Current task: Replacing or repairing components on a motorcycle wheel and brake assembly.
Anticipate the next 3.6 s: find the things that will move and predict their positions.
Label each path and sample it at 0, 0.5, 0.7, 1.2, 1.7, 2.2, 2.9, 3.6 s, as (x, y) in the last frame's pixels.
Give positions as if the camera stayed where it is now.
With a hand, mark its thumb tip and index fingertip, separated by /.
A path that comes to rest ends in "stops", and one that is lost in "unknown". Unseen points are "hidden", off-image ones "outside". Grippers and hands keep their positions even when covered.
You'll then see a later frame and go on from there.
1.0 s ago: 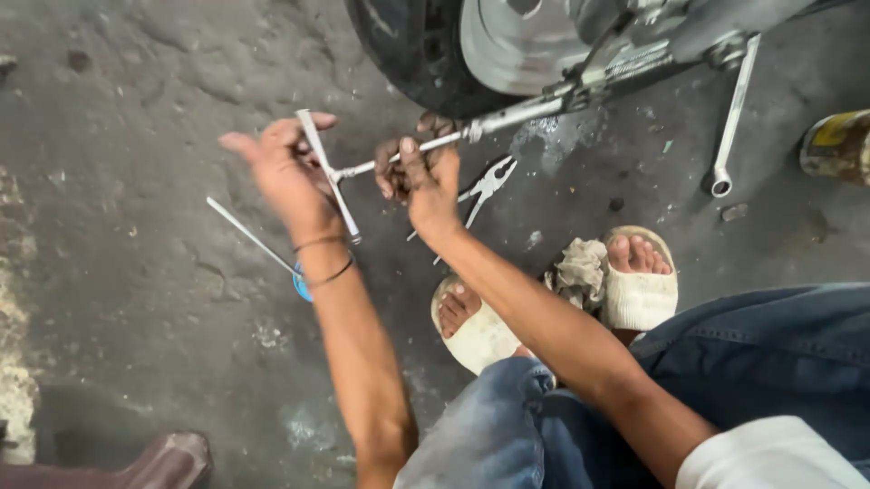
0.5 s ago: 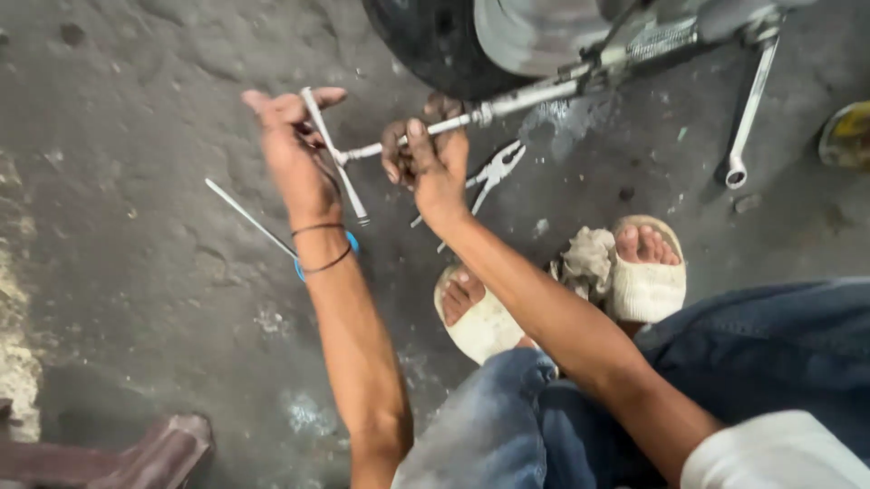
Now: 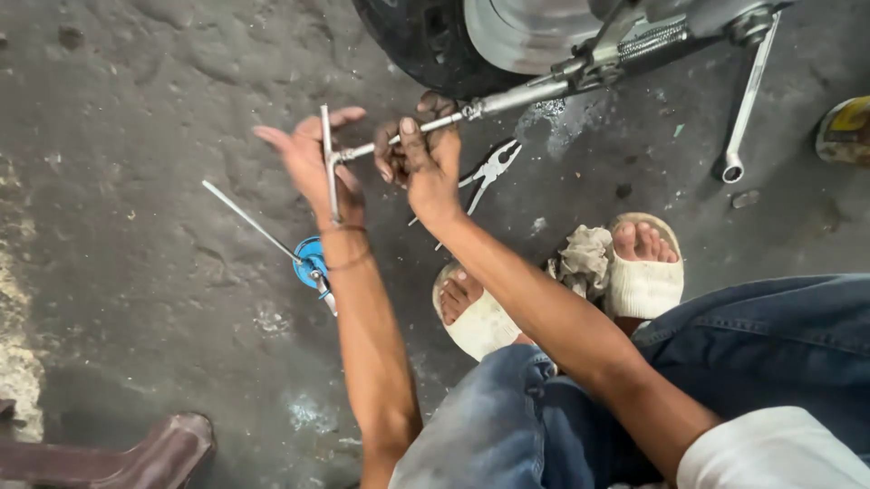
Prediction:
left hand: (268, 139)/(341, 128) (305, 203)/(342, 199) (279, 147)/(296, 147) (342, 198)/(361, 181) (354, 174)/(356, 146) (326, 148)/(354, 150) (327, 201)/(343, 172) (344, 177)/(338, 145)
right hand: (410, 125)/(418, 116) (415, 126)/(423, 120) (415, 124)/(422, 119) (410, 122)/(419, 111) (411, 123)/(420, 113) (415, 121)/(421, 113) (422, 118)/(414, 122) (428, 116)/(413, 122)

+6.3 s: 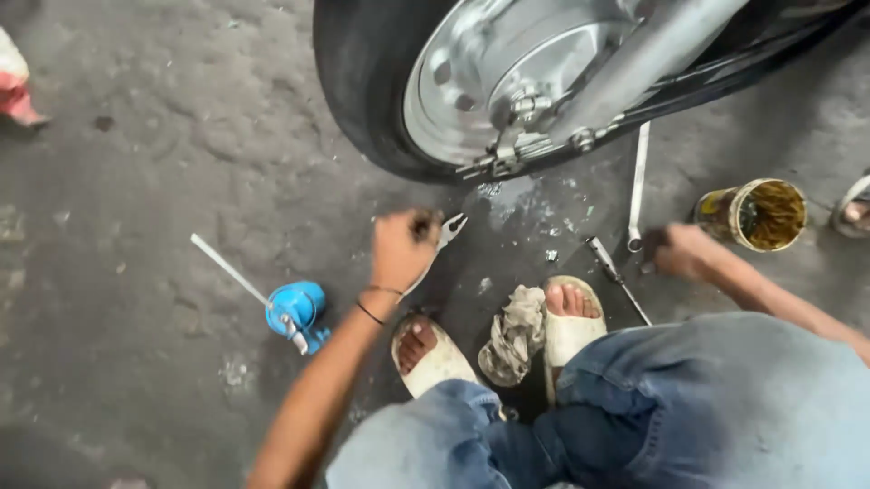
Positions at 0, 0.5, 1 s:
long silver combination spanner: (639, 179) (636, 182) (594, 199)
motorcycle wheel with black tire: (523, 68) (484, 74) (484, 74)
right hand: (649, 255)/(642, 249) (643, 141)/(657, 137) (618, 165)/(636, 158)

